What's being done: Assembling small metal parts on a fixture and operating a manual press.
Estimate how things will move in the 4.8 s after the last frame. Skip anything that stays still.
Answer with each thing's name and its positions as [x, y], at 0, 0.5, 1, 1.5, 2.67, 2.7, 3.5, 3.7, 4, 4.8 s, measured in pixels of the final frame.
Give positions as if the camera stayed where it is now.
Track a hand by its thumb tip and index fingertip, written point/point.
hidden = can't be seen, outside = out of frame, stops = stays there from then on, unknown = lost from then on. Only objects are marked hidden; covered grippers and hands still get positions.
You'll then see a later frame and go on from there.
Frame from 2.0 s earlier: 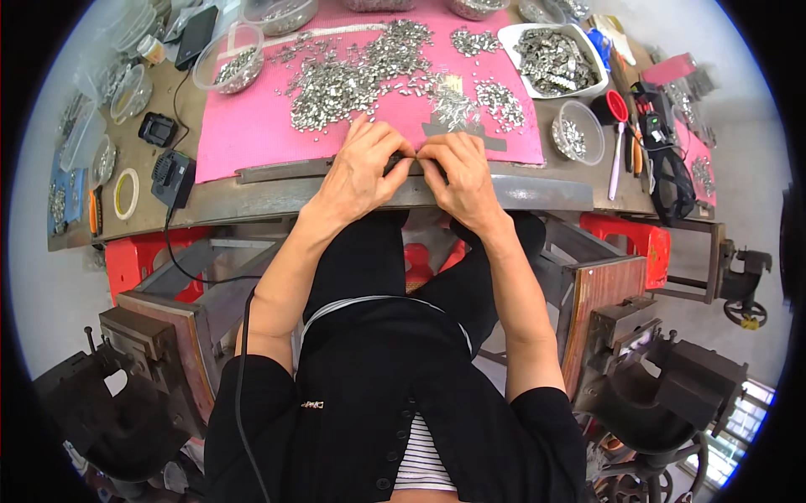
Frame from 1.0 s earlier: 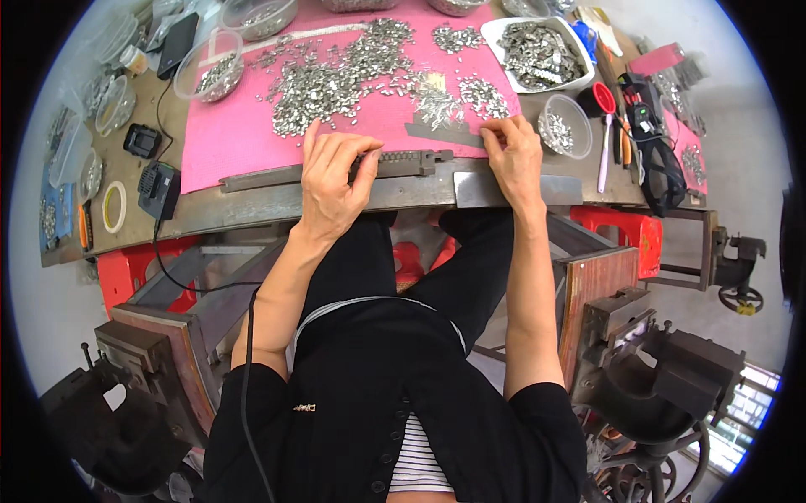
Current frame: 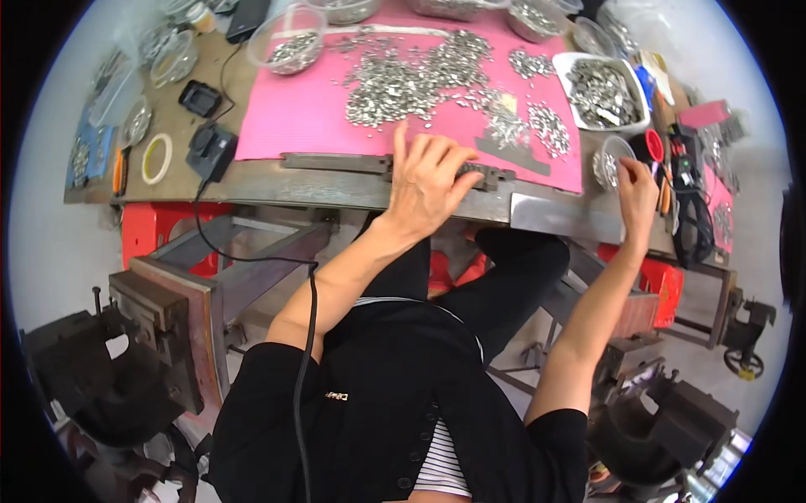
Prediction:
left hand: [474, 174]/[469, 158] [371, 137]/[367, 132] [355, 134]/[350, 131] [408, 160]/[408, 156] [356, 125]/[356, 118] [364, 128]/[365, 120] [409, 160]/[410, 152] [412, 163]/[412, 155] [412, 163]/[412, 155] [449, 127]/[449, 93]
right hand: [618, 166]/[619, 160] [617, 161]/[615, 156] [546, 168]/[548, 160] [542, 164]/[544, 159] [547, 170]/[547, 161] [548, 171]/[547, 162] [497, 171]/[500, 166] [484, 173]/[488, 168] [486, 174]/[488, 166] [466, 133]/[462, 106]

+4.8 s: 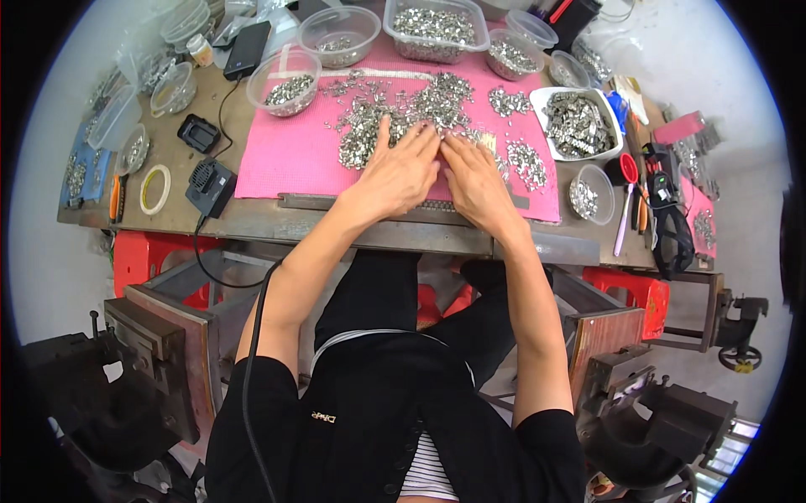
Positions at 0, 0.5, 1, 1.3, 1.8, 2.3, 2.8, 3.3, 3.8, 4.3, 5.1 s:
left hand: [433, 167]/[433, 134] [411, 195]/[423, 174] [414, 171]/[418, 165] [419, 168]/[420, 162] [426, 157]/[427, 149] [423, 160]/[422, 154] [404, 203]/[401, 193] [405, 184]/[410, 175] [418, 161]/[417, 156] [417, 161]/[415, 154] [413, 166]/[410, 162]
right hand: [449, 172]/[444, 146] [457, 195]/[443, 178] [455, 168]/[450, 157] [453, 165]/[448, 155] [447, 165]/[448, 160] [448, 163]/[452, 160] [430, 200]/[434, 193] [445, 177]/[446, 168] [429, 196]/[432, 193] [435, 169]/[444, 166] [437, 176]/[439, 168]

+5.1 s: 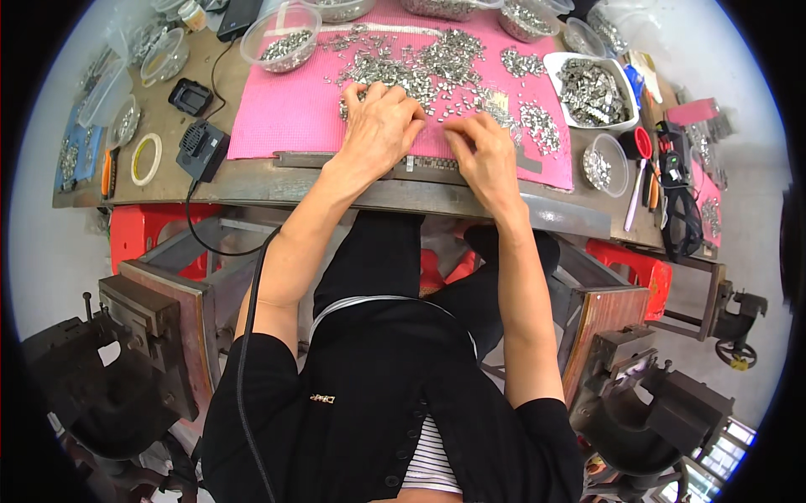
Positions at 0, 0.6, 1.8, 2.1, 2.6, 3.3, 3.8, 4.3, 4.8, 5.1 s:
left hand: [419, 124]/[417, 120] [428, 147]/[427, 141] [425, 121]/[424, 116] [427, 126]/[425, 118] [449, 164]/[448, 157] [441, 166]/[439, 157] [446, 170]/[453, 161] [444, 164]/[450, 155] [342, 161]/[332, 136] [326, 173]/[315, 141]
right hand: [445, 135]/[447, 127] [455, 140]/[457, 135] [452, 162]/[452, 159] [452, 124]/[456, 119] [467, 143]/[470, 140] [460, 124]/[466, 120] [466, 170]/[470, 162] [451, 107]/[453, 102] [474, 171]/[480, 163] [471, 170]/[474, 164]

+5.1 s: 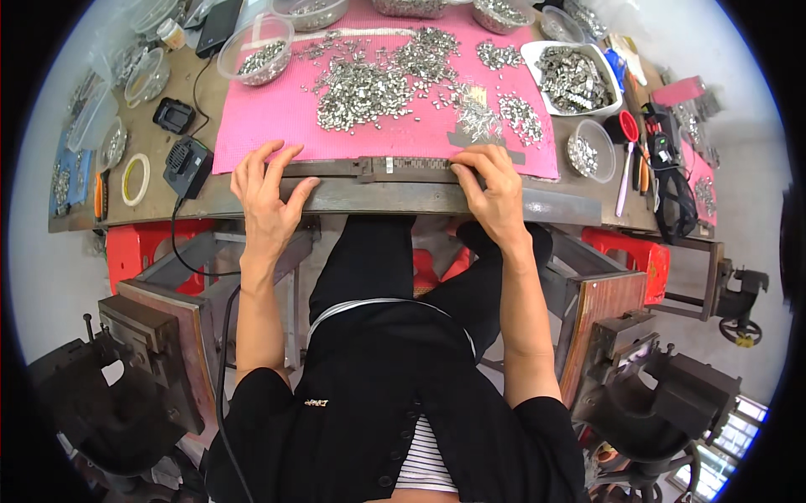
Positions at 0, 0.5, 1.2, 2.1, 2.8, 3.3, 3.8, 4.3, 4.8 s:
left hand: [310, 179]/[297, 148] [301, 179]/[292, 156] [452, 187]/[460, 157] [434, 186]/[443, 155] [436, 182]/[441, 143] [439, 161]/[441, 132] [431, 70]/[431, 56] [432, 88]/[433, 82] [421, 130]/[423, 125]
right hand: [455, 166]/[457, 159] [405, 158]/[413, 150] [489, 164]/[493, 151] [497, 77]/[502, 75] [461, 169]/[463, 168] [459, 183]/[462, 171] [451, 73]/[453, 65] [438, 69]/[441, 63] [445, 118]/[448, 111]

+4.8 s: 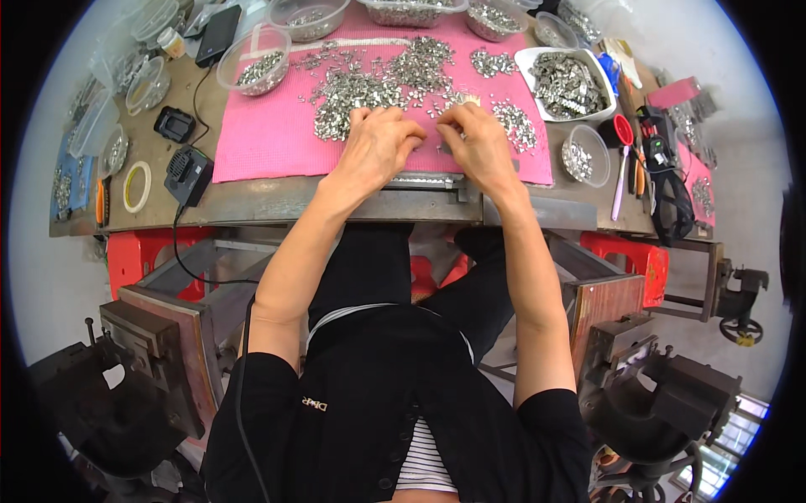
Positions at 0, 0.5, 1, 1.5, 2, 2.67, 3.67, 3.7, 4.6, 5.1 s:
left hand: [415, 140]/[417, 135] [413, 149]/[415, 145] [407, 148]/[407, 144] [416, 156]/[415, 151] [429, 175]/[430, 169] [418, 178]/[417, 172] [417, 189]/[410, 168] [417, 189]/[410, 168] [449, 150]/[451, 142] [465, 147]/[470, 144]
right hand: [439, 127]/[442, 120] [449, 149]/[449, 143] [458, 162]/[460, 156] [447, 181]/[450, 176] [449, 154]/[447, 144] [433, 153]/[437, 149] [434, 177]/[439, 172] [434, 177]/[439, 172] [478, 160]/[478, 152] [471, 155]/[477, 154]

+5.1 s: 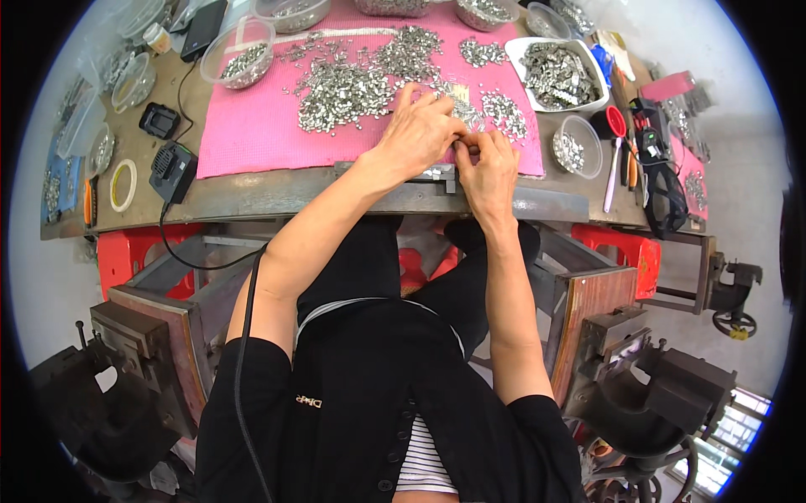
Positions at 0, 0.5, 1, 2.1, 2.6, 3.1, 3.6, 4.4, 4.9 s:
left hand: [454, 137]/[459, 135] [445, 133]/[447, 128] [444, 137]/[442, 130] [431, 131]/[431, 124] [422, 127]/[419, 121] [420, 131]/[419, 125] [434, 129]/[434, 123] [449, 141]/[448, 133] [421, 136]/[435, 124]
right hand: [460, 146]/[466, 144] [469, 148]/[471, 144] [462, 148]/[466, 143] [445, 172]/[452, 166] [440, 172]/[445, 168] [444, 175]/[447, 171] [444, 177]/[440, 167] [473, 159]/[474, 150] [459, 146]/[463, 140]

